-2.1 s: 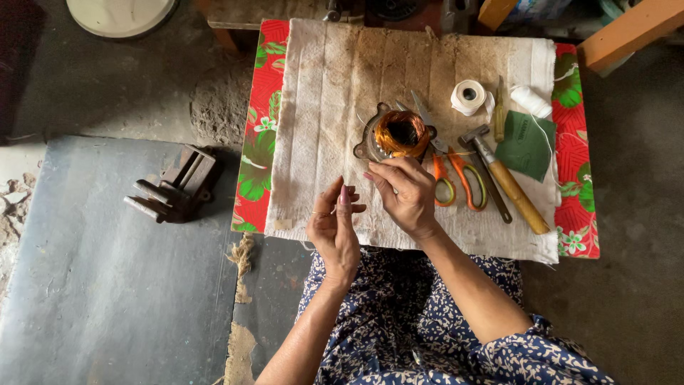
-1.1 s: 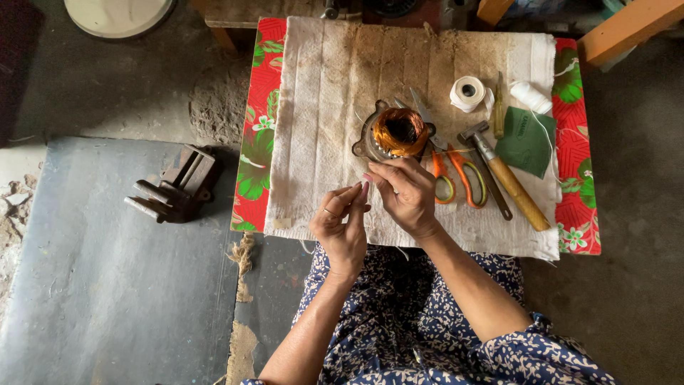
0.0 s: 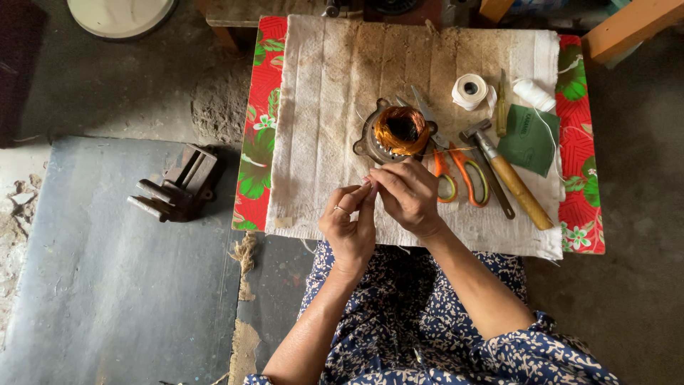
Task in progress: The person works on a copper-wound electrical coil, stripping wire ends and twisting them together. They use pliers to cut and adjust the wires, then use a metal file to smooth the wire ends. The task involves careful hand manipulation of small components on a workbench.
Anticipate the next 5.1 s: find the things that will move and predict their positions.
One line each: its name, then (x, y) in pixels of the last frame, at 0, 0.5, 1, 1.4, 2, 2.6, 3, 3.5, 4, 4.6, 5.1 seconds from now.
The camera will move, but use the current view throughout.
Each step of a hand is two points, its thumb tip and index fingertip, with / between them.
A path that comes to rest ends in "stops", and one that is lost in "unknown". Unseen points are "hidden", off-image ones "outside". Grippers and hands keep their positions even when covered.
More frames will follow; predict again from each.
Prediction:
left hand: (372, 189)/(370, 183) (371, 189)/(369, 183) (367, 188)/(365, 184) (369, 188)/(369, 184) (370, 190)/(356, 175) (365, 189)/(371, 172) (365, 184)/(366, 168) (357, 174)/(358, 182) (334, 181)/(355, 184) (365, 184)/(362, 172) (360, 175)/(357, 178)

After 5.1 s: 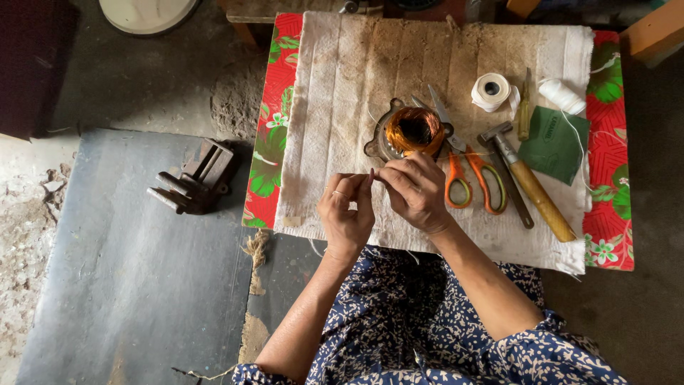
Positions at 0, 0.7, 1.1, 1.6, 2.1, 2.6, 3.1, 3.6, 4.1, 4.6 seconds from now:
left hand: (369, 176)/(367, 179) (355, 173)/(369, 180) (376, 194)/(368, 169) (370, 182)/(369, 172) (361, 172)/(355, 183) (360, 172)/(365, 185) (326, 175)/(344, 189) (326, 144)/(322, 155) (330, 153)/(324, 158) (331, 152)/(325, 156)
right hand: (381, 173)/(381, 170) (387, 174)/(381, 172) (381, 173)/(382, 171) (382, 173)/(380, 169) (380, 176)/(378, 173) (380, 176)/(374, 171) (371, 180)/(379, 169) (476, 122)/(498, 107) (408, 130)/(400, 56) (408, 124)/(378, 67)

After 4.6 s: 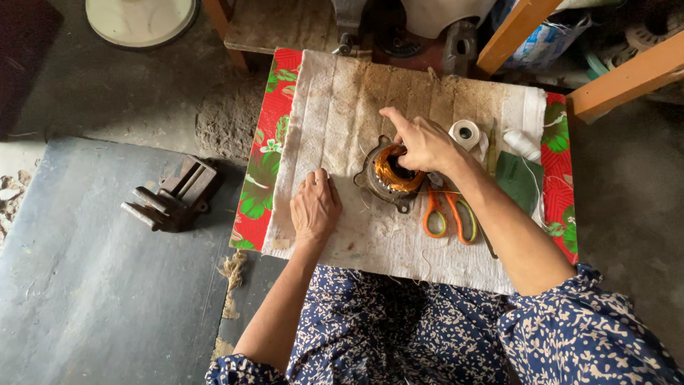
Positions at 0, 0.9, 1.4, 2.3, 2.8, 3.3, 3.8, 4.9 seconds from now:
left hand: (330, 178)/(324, 181) (330, 179)/(323, 181) (332, 177)/(325, 179) (334, 177)/(327, 179) (369, 201)/(375, 207) (380, 204)/(385, 201) (383, 204)/(384, 199) (375, 209)/(381, 203)
right hand: (402, 158)/(380, 107) (411, 159)/(449, 127) (403, 165)/(437, 138) (403, 159)/(432, 118) (392, 195)/(399, 197) (386, 206)/(385, 209) (385, 221)/(389, 227) (385, 222)/(389, 217)

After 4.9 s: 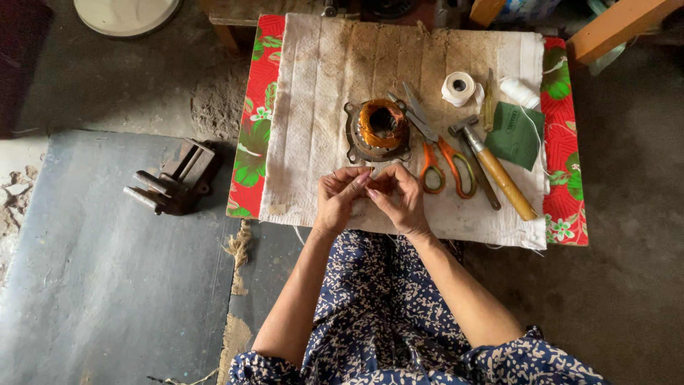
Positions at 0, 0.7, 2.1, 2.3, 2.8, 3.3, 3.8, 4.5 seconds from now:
left hand: (363, 177)/(369, 171) (367, 181)/(364, 168) (369, 185)/(373, 179) (369, 184)/(372, 178) (369, 185)/(371, 181) (379, 183)/(380, 176) (377, 184)/(377, 181) (370, 182)/(370, 185)
right hand: (373, 189)/(376, 184) (373, 189)/(380, 182) (365, 193)/(366, 192) (378, 186)/(377, 184) (389, 188)/(383, 180) (382, 191)/(373, 186) (386, 175)/(384, 174) (388, 171)/(389, 174)

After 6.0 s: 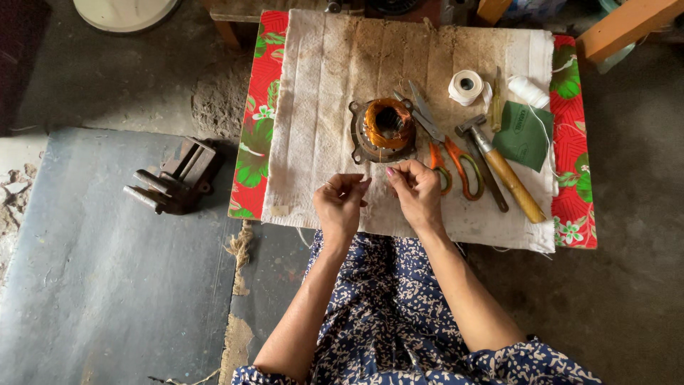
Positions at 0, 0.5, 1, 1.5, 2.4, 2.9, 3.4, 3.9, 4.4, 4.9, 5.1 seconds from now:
left hand: (366, 179)/(365, 175) (368, 180)/(369, 179) (380, 193)/(385, 181) (385, 195)/(388, 187) (374, 178)/(374, 182) (387, 186)/(389, 184) (387, 198)/(388, 190) (372, 178)/(368, 171) (362, 174)/(364, 178) (383, 174)/(377, 175) (383, 179)/(383, 181)
right hand: (389, 171)/(390, 175) (389, 170)/(390, 175) (379, 186)/(371, 179) (385, 176)/(383, 170) (390, 179)/(386, 173) (377, 189)/(372, 183) (399, 171)/(391, 168) (387, 179)/(386, 171) (398, 175)/(395, 173) (369, 190)/(363, 183) (372, 194)/(368, 192)

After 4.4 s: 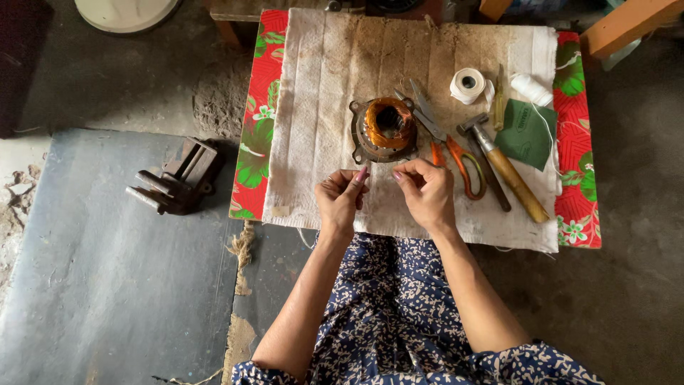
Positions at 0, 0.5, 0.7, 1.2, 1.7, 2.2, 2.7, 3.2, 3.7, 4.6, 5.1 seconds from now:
left hand: (362, 173)/(365, 177) (383, 172)/(378, 174) (383, 178)/(384, 179) (382, 188)/(376, 181) (359, 177)/(360, 172) (365, 184)/(368, 182) (369, 189)/(369, 183) (359, 188)/(364, 183) (375, 188)/(375, 185) (357, 172)/(358, 176) (368, 178)/(369, 173)
right hand: (398, 173)/(396, 171) (370, 189)/(363, 182) (373, 192)/(368, 190) (381, 174)/(382, 172) (388, 166)/(389, 173) (390, 171)/(390, 176) (377, 177)/(376, 173) (393, 168)/(392, 172) (377, 178)/(379, 177) (401, 169)/(382, 172) (382, 169)/(380, 176)

